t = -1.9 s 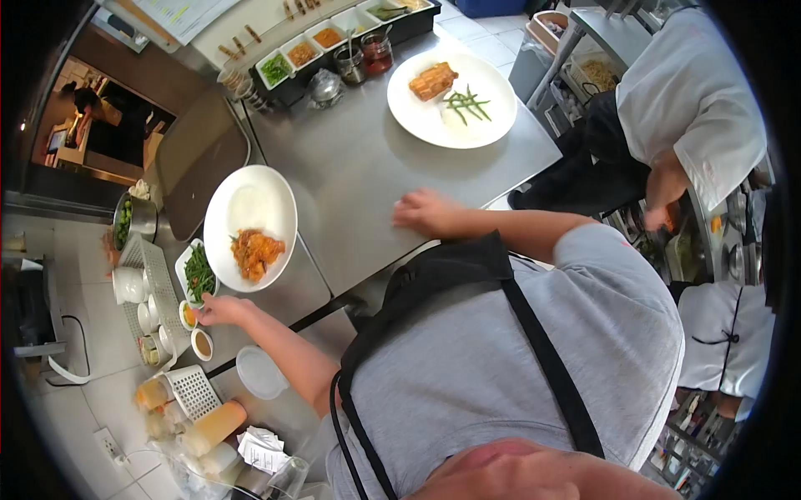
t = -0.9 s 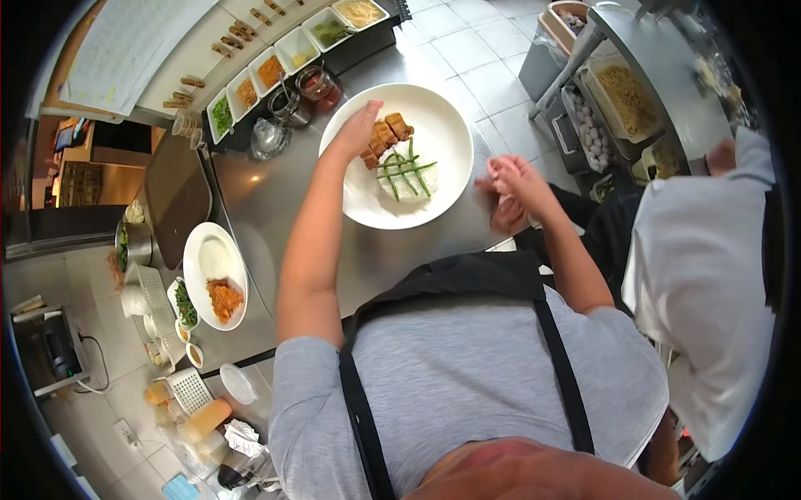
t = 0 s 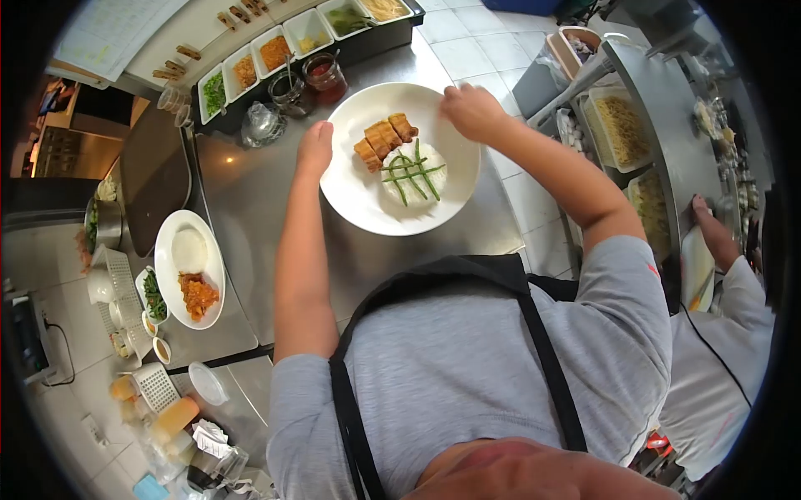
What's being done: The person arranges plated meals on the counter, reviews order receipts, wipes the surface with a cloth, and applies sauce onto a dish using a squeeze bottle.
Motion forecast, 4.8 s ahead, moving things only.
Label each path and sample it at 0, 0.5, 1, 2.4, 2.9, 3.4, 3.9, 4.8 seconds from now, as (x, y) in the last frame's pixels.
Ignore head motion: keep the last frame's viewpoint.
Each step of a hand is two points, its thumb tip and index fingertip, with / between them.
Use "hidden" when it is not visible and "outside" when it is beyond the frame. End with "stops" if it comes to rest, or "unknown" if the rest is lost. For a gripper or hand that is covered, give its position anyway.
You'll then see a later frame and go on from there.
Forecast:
white plate with sliced pork, rice and green beans: (400, 159) (398, 164) (356, 198) (359, 192) (359, 195) (316, 211) (285, 224) (272, 236)
pink cloth: (449, 106) (466, 180) (469, 188) (400, 281) (397, 294) (412, 253) (375, 266) (354, 275)
left hand: (329, 122)/(329, 123) (325, 133)/(328, 136) (327, 263)/(341, 267) (310, 240)/(329, 233) (305, 241)/(323, 234) (257, 253)/(277, 249) (238, 277)/(244, 269) (198, 319)/(203, 313)
right hand: (453, 117)/(454, 113) (478, 190)/(478, 193) (459, 174)/(452, 170) (371, 276)/(374, 277) (393, 301)/(397, 300) (383, 229)/(385, 243) (343, 249)/(347, 259) (331, 252)/(334, 267)

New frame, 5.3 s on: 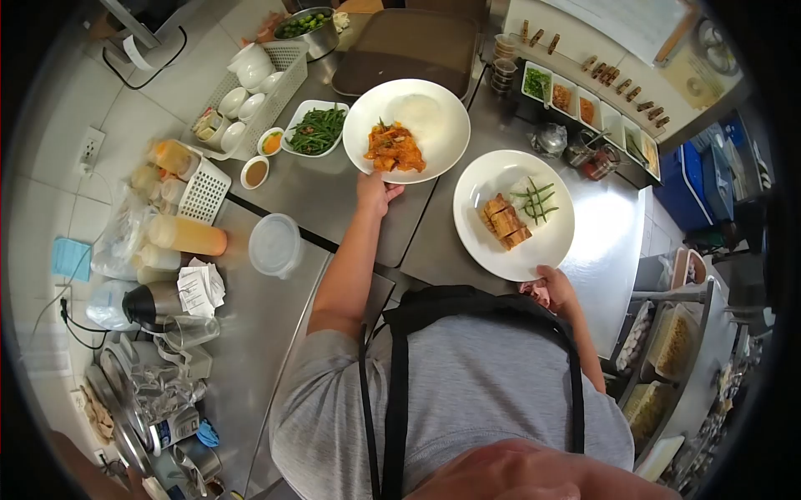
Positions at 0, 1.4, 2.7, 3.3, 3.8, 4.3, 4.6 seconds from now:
white plate with sliced pork, rice and green beans: (513, 215) (337, 235) (316, 223) stops
pink cloth: (536, 292) (424, 271) hidden hidden (548, 234) stops
round clear plastic container with lid: (275, 244) (249, 295) stops
white paper order receipt: hidden hidden hidden hidden (245, 115) (286, 291) (295, 303)
left hand: (379, 170)/(378, 164) (265, 289)/(252, 285) (74, 143)/(73, 141) unknown
right hand: (540, 268)/(526, 276) (395, 247)/(389, 251) (481, 206)/(483, 194) (498, 208)/(500, 204) (621, 146)/(618, 144) (597, 64)/(600, 61) (545, 59)/(547, 62)

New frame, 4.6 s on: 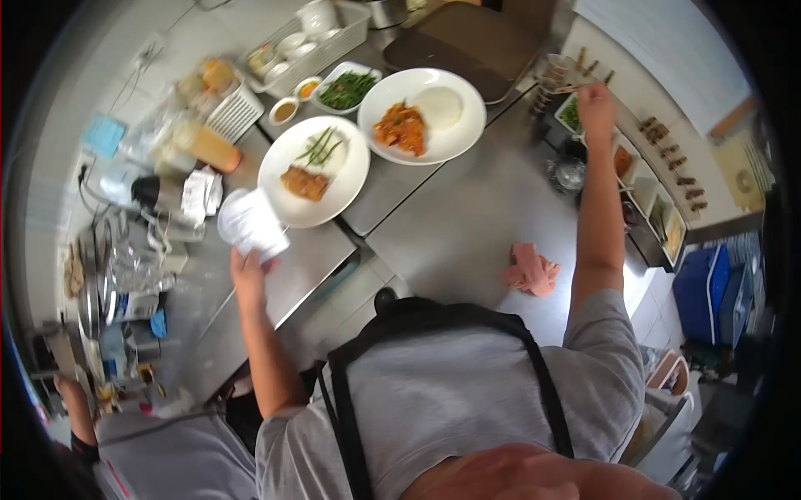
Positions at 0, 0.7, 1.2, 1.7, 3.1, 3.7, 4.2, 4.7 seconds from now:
white paper order receipt: (255, 226) (228, 247) (210, 256) stops
wooden clothespin: (572, 86) (487, 109) stops
squeeze bottle of dark sauce: hidden hidden (190, 147) (190, 147) (147, 171) (235, 243) (270, 201) (367, 136)
left hand: (254, 249)/(251, 235) (232, 268)/(232, 255) (217, 270)/(216, 262) stops
right hand: (585, 86)/(587, 91) (526, 107)/(539, 112) (498, 119)/(527, 109) (182, 182)/(186, 170) (129, 152)/(124, 127) (228, 257)/(217, 217) (279, 226)/(267, 184) (366, 149)/(353, 126)

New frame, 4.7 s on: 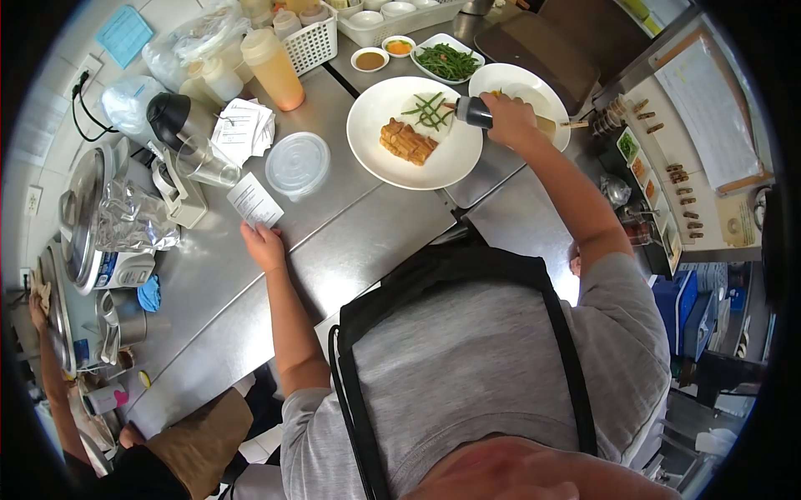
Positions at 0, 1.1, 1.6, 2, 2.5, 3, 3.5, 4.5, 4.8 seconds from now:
white paper order receipt: (255, 203) (257, 202) (253, 205) (269, 208) (342, 225) stops
squeeze bottle of dark sauce: (498, 116) (310, 59) (273, 75) (278, 85) stops
left hand: (258, 224)/(252, 218) (260, 223)/(256, 218) (253, 225)/(259, 220) (264, 226)/(278, 221) (342, 245)/(327, 225) (354, 247)/(330, 223) (354, 250)/(330, 223) (354, 250)/(330, 223) (355, 250)/(338, 225)
right hand: (496, 128)/(487, 102) (295, 72)/(308, 40) (267, 97)/(287, 68) (286, 212)/(279, 183) (360, 221)/(346, 194) (366, 242)/(358, 242) (381, 217)/(372, 215) (381, 225)/(370, 220) (379, 233)/(365, 226)

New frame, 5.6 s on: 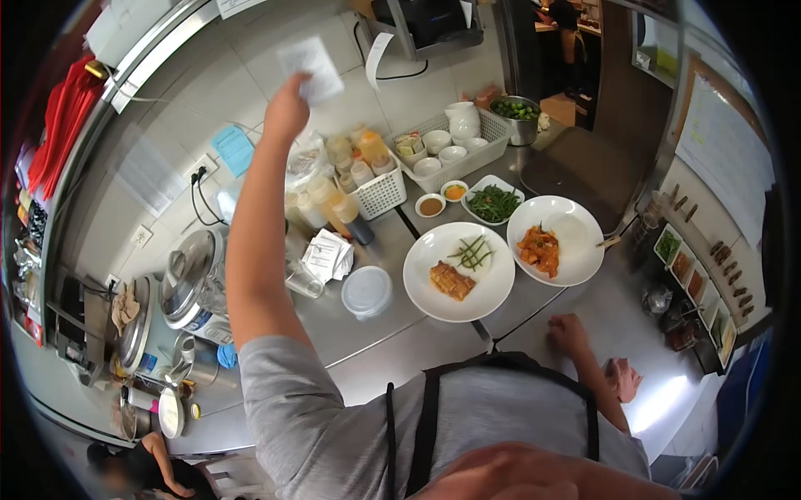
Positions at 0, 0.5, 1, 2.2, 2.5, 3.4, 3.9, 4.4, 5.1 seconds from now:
white paper order receipt: (312, 70) outside hidden hidden hidden hidden hidden hidden hidden
left hand: (299, 98)/(309, 76) outside outside (523, 274)/(522, 269) (534, 289)/(532, 284) (273, 241)/(284, 242) (206, 402)/(210, 404) (216, 495)/(215, 492) (251, 454)/(246, 443)
right hand: (555, 326)/(555, 320) (560, 323)/(559, 323) (559, 323)/(557, 321) (558, 326)/(558, 324) (553, 333)/(553, 329) (495, 347)/(494, 342) (401, 331)/(397, 332) (295, 396)/(294, 397) (303, 408)/(301, 403)

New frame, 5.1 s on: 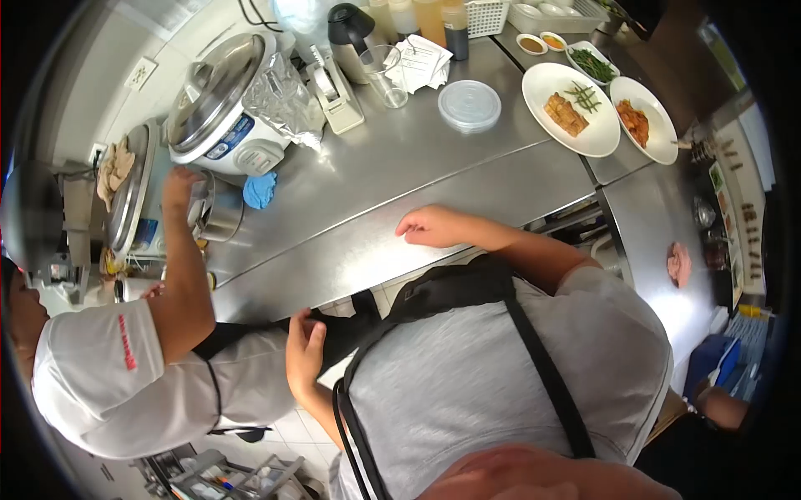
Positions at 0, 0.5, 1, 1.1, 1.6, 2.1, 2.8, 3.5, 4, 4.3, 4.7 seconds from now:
pink cloth: (678, 264) (678, 264) (678, 264) (678, 264) (678, 264) (678, 264) (678, 264) (674, 251) (695, 177) (681, 168) (682, 171)
left hand: (323, 326)/(310, 310) (445, 222)/(428, 207) (491, 152)/(469, 136) (495, 140)/(473, 126) (511, 132)/(492, 115) (509, 132)/(492, 116) (511, 136)/(495, 120) (510, 142)/(501, 128) stops
right hand: (409, 239)/(400, 234) (533, 185)/(525, 181) (618, 179)/(613, 174) (634, 184)/(630, 179) (622, 146)/(611, 139) (619, 150)/(615, 152) (648, 272)/(636, 266) (675, 250)/(679, 241) (697, 177)/(704, 179) (679, 167)/(689, 161) (678, 170)/(688, 163)

